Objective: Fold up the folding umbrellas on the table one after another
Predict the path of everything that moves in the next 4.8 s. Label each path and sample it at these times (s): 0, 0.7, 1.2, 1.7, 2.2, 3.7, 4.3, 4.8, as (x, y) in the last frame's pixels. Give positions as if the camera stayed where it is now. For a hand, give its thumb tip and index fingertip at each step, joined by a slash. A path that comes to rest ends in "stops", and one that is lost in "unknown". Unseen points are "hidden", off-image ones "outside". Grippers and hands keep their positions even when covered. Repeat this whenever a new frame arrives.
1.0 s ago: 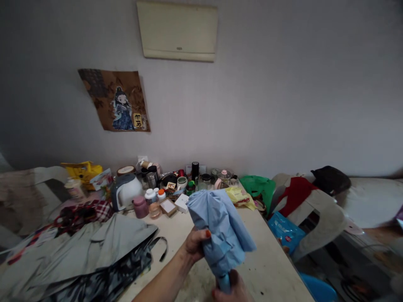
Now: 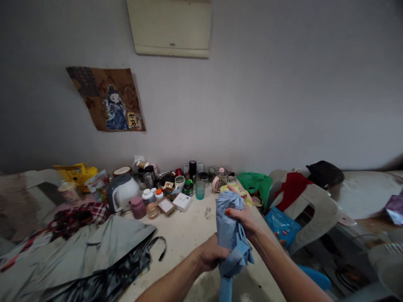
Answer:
light blue folding umbrella: (231, 239) (231, 241) (233, 237) (235, 237) (235, 240) (224, 241) (219, 230) (206, 225)
left hand: (238, 255)/(242, 241) (240, 258)/(237, 240) (239, 264)/(234, 265) (242, 266)/(246, 263) (240, 270)/(241, 257) (234, 257)/(230, 243) (227, 244)/(225, 220) (214, 232)/(210, 207)
right hand: (225, 209)/(227, 189) (235, 203)/(246, 188) (240, 201)/(242, 195) (243, 215)/(236, 211) (239, 215)/(236, 213) (224, 215)/(225, 209) (229, 201)/(238, 193) (228, 228)/(223, 229)

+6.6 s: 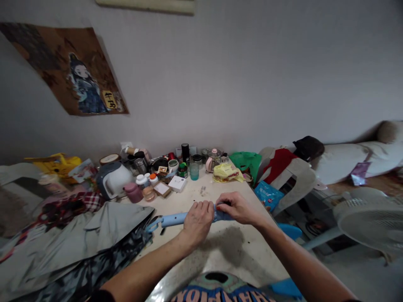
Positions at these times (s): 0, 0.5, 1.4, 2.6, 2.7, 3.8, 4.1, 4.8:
light blue folding umbrella: (207, 215) (208, 217) hidden (210, 204) (205, 203) (187, 189) (186, 194) (191, 203)
left hand: (207, 211)/(211, 207) (208, 216)/(211, 215) (200, 209)/(205, 197) (211, 226)/(224, 223) (208, 224)/(220, 220) (204, 211)/(200, 203) (205, 212)/(200, 205) (211, 218)/(207, 208)
right hand: (218, 206)/(216, 211) (219, 209)/(222, 211) (219, 191)/(221, 189) (209, 227)/(211, 224) (212, 221)/(214, 223) (210, 206)/(213, 216) (208, 208)/(211, 218) (205, 209)/(210, 210)

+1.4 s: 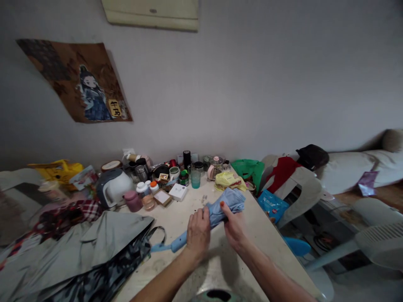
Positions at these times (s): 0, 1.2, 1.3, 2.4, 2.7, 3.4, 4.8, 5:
light blue folding umbrella: hidden (216, 232) (211, 232) (192, 220) (192, 224) (196, 230) (253, 233) (255, 235)
left hand: (201, 223)/(207, 209) (214, 244)/(228, 240) (211, 242)/(224, 237) (206, 225)/(202, 216) (207, 226)/(202, 218) (213, 232)/(209, 220) unknown
right hand: (222, 204)/(224, 201) (212, 244)/(214, 240) (215, 237)/(216, 239) (213, 220)/(216, 231) (211, 222)/(214, 234) (207, 223)/(212, 224) (253, 227)/(262, 226) (257, 227)/(267, 226)

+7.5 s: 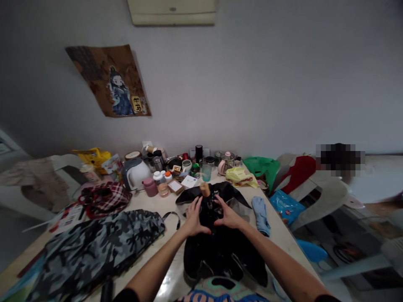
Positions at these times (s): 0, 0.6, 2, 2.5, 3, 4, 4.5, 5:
beige umbrella with black lining and wooden handle: (217, 231) (217, 229) (213, 230) (214, 233) (211, 230) (217, 202) (221, 188) (208, 180)
left hand: (208, 233)/(201, 200) (221, 229)/(218, 205) (193, 202)/(195, 200) (225, 238)/(224, 210) (214, 210)/(214, 209) (207, 209)/(219, 228) (220, 208)/(233, 215) (212, 204)/(211, 198)
right hand: (215, 225)/(214, 195) (224, 206)/(222, 200) (211, 231)/(211, 218) unknown

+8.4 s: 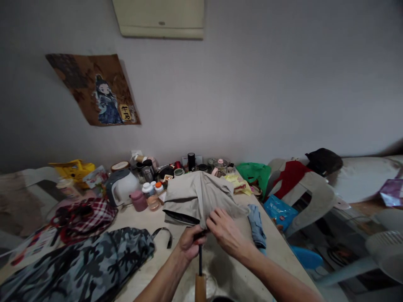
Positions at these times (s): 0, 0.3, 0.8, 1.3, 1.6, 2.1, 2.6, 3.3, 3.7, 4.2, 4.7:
beige umbrella with black lining and wooden handle: (203, 201) (201, 199) (197, 189) (212, 198) (201, 181) (213, 143) (253, 116) (271, 98) (282, 117) (294, 95) outside
left hand: (206, 229)/(203, 228) (207, 227)/(201, 230) (205, 213)/(201, 218) (221, 226)/(220, 226) (212, 201)/(210, 205) (221, 161)/(220, 161) (240, 152)/(245, 153) (254, 120)/(262, 124) (264, 125)/(268, 126) (281, 115)/(285, 119) (329, 74)/(330, 86)
right hand: (211, 226)/(211, 228) (211, 226)/(210, 228) (240, 207)/(239, 208) (222, 225)/(221, 226) (208, 238)/(214, 227) (212, 222)/(215, 216) (239, 205)/(241, 200) (243, 197)/(246, 188) (255, 190)/(259, 184) (277, 201)/(276, 184) (285, 195)/(278, 177)

